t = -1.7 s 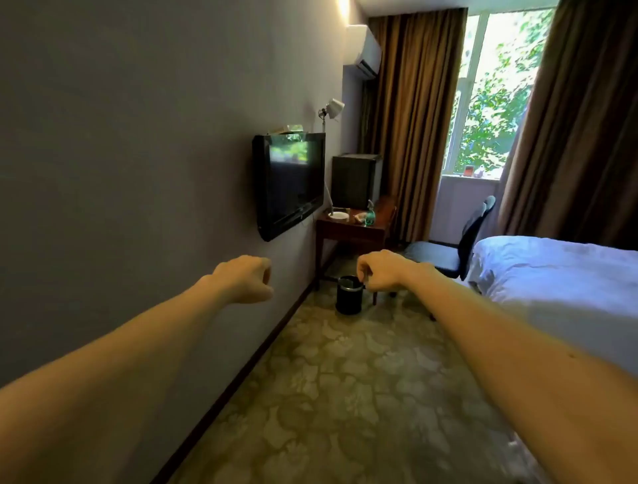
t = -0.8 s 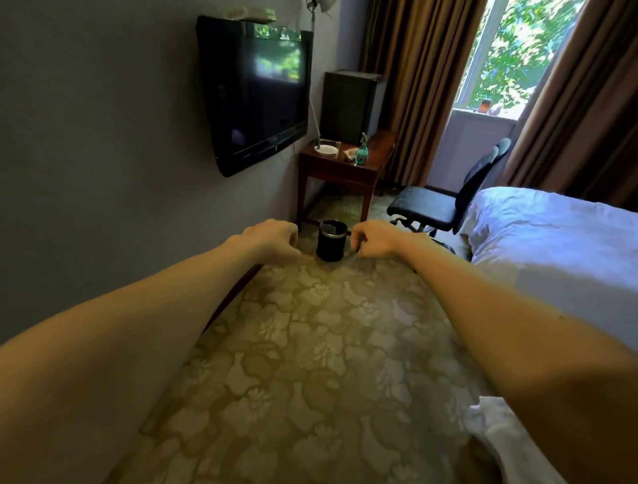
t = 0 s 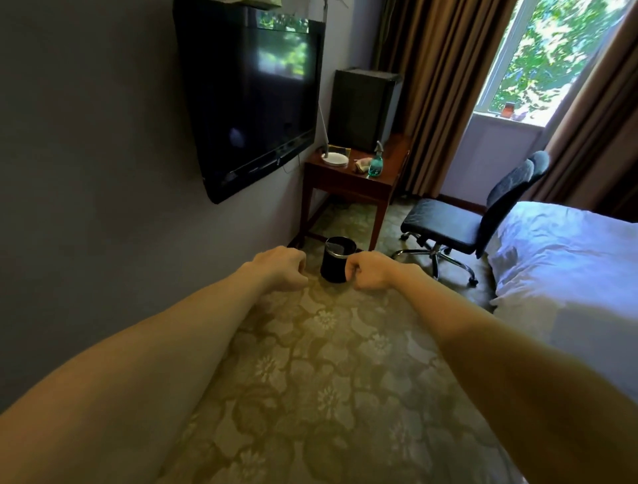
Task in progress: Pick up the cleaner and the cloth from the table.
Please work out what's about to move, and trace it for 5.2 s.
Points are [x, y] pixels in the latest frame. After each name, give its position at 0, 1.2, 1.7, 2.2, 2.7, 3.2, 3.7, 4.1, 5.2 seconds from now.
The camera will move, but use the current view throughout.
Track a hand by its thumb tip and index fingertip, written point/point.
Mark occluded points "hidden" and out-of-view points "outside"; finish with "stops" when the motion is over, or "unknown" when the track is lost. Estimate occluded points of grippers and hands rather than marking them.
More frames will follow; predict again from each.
left hand: [302, 278]/[300, 276] [373, 197]/[372, 196] [372, 187]/[369, 188] [383, 168]/[381, 169] [394, 161]/[392, 162] [409, 162]/[407, 162] [396, 161]/[394, 162] [386, 158]/[383, 157] [380, 158]/[371, 154]
right hand: [359, 280]/[348, 280] [389, 201]/[386, 198] [395, 192]/[391, 190] [404, 175]/[401, 174] [411, 168]/[409, 166] [425, 163]/[422, 162] [417, 162]/[413, 162] [404, 159]/[402, 158] [373, 156]/[368, 155]

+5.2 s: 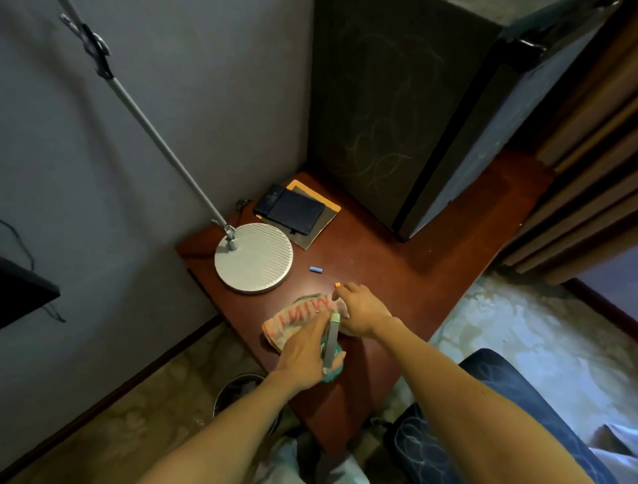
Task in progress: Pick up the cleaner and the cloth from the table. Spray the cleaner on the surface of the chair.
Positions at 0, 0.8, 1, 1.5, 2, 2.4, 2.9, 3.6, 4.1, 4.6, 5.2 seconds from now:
teal spray bottle: [332, 357] [322, 346] [319, 357] [331, 400] [375, 466] outside outside outside outside outside outside
pink striped cloth: [297, 317] [293, 315] [327, 308] [388, 338] [472, 449] outside outside outside outside outside outside
left hand: [346, 352]/[333, 313] [325, 328]/[313, 311] [326, 333]/[315, 300] [358, 372]/[358, 338] [421, 454]/[429, 419] outside outside outside outside outside outside
right hand: [337, 316]/[335, 297] [315, 315]/[311, 298] [333, 310]/[330, 289] [398, 354]/[405, 326] [479, 467]/[501, 449] outside outside outside outside outside outside

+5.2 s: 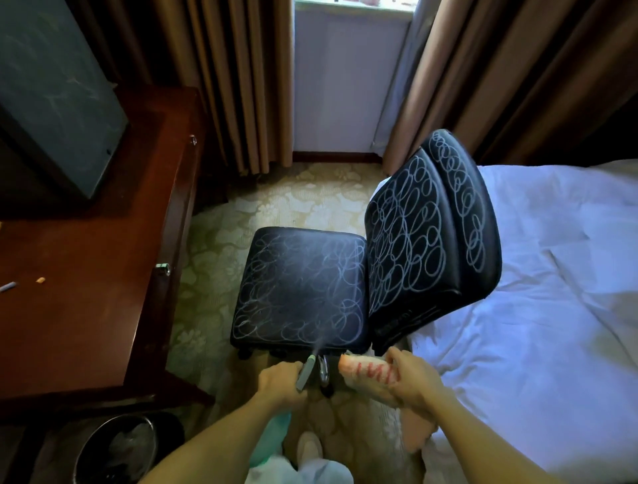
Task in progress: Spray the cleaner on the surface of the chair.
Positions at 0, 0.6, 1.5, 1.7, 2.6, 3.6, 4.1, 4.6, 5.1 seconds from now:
teal spray bottle: [272, 432] [311, 381] [289, 400] [314, 373] [327, 347] [224, 371] [122, 369] outside outside
pink striped cloth: [373, 375] [383, 371] [398, 369] [397, 368] [413, 368] [299, 343] [202, 324] [71, 295] [48, 293]
left hand: [305, 386]/[302, 376] [345, 345]/[340, 334] [327, 358]/[322, 347] [351, 333]/[345, 324] [358, 305]/[350, 302] [220, 326]/[210, 333] [90, 325]/[79, 342] outside outside
right hand: [383, 386]/[388, 366] [394, 380]/[399, 363] [412, 383]/[416, 359] [410, 382]/[414, 359] [431, 380]/[433, 359] [308, 350]/[304, 321] [212, 330]/[209, 304] [85, 293]/[83, 272] [67, 291]/[60, 273]

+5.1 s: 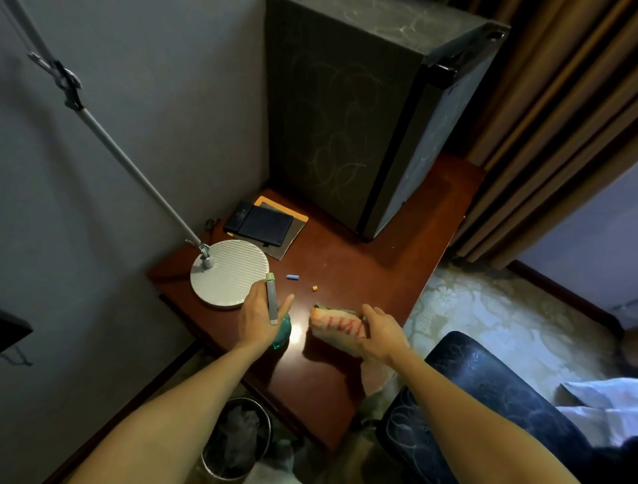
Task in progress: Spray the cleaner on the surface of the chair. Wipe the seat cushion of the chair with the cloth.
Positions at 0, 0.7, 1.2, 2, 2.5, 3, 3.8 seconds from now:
pink striped cloth: [342, 329] [393, 398] outside outside [522, 463] [506, 430] [472, 418]
left hand: [291, 297]/[273, 293] [285, 378]/[258, 341] outside/[480, 478] outside [503, 454]/[512, 444] [484, 418]/[495, 410] [457, 410]/[467, 402]
right hand: [356, 339]/[358, 320] [406, 406]/[410, 383] outside outside [531, 483]/[531, 455] [514, 443]/[517, 423] [484, 432]/[478, 413]

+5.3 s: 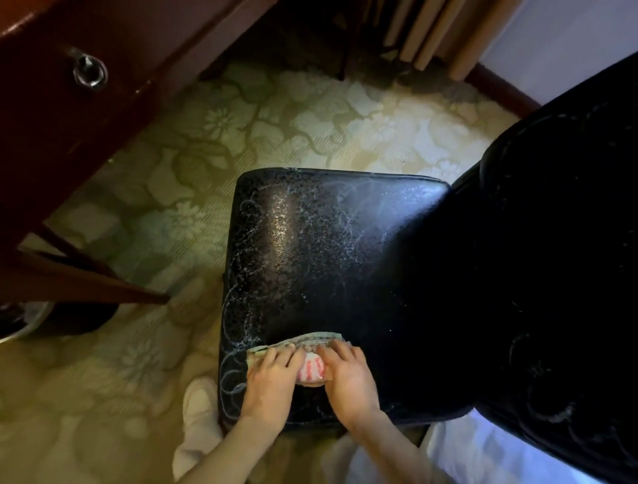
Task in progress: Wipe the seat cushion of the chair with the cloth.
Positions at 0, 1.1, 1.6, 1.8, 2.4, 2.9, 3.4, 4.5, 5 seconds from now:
pink striped cloth: [311, 363] [376, 389] [412, 401] [420, 396] [438, 392] [387, 394] [440, 413] [432, 402] [456, 415]
black swivel chair: [404, 289] [398, 281] [416, 281] [412, 278] [411, 284] [390, 283] [385, 283] [373, 282] [385, 299]
left hand: [286, 400]/[300, 363] [365, 419]/[367, 391] [400, 416]/[396, 391] [408, 413]/[405, 390] [420, 414]/[430, 384] [366, 429]/[376, 397] [420, 441]/[434, 424] [414, 433]/[420, 406] [442, 443]/[441, 421]
right hand: [321, 366]/[317, 336] [392, 389]/[369, 375] [426, 402]/[403, 383] [431, 397]/[407, 378] [457, 385]/[431, 368] [409, 394]/[394, 380] [458, 420]/[443, 404] [446, 413]/[434, 393] [476, 415]/[458, 401]

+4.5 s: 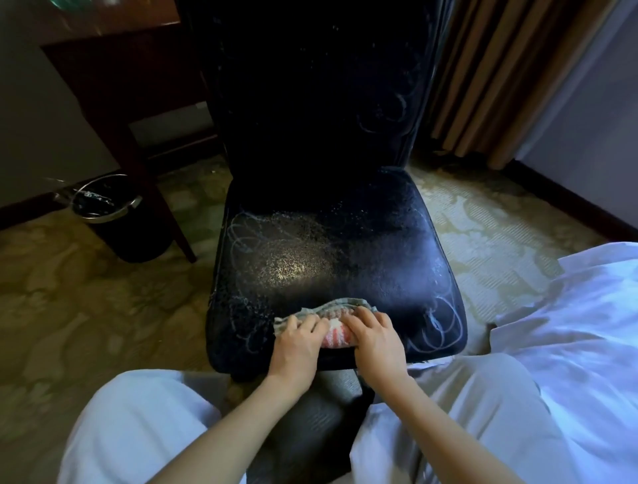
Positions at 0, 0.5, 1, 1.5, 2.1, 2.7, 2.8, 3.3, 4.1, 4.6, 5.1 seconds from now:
pink striped cloth: [336, 327] [344, 321] [291, 319] [265, 358] [419, 254] [428, 265] [428, 269] [415, 289] [451, 213] [439, 207] [447, 266]
black swivel chair: [324, 220] [320, 217] [318, 212] [323, 216] [320, 213] [325, 221] [325, 221] [319, 214] [342, 178] [327, 189] [327, 189]
left hand: [308, 351]/[323, 326] [316, 329]/[328, 321] [264, 336]/[278, 312] [249, 410]/[254, 366] [399, 248]/[413, 234] [395, 276]/[413, 262] [396, 281]/[413, 265] [402, 291]/[419, 276] [430, 210]/[450, 199] [434, 193]/[442, 190] [423, 274]/[443, 256]
right hand: [349, 348]/[341, 318] [368, 337]/[352, 313] [305, 328]/[298, 302] [281, 377]/[273, 341] [442, 266]/[425, 241] [447, 273]/[427, 256] [447, 275]/[426, 263] [429, 331]/[415, 305] [462, 230]/[454, 205] [439, 224]/[435, 203] [456, 288]/[448, 257]

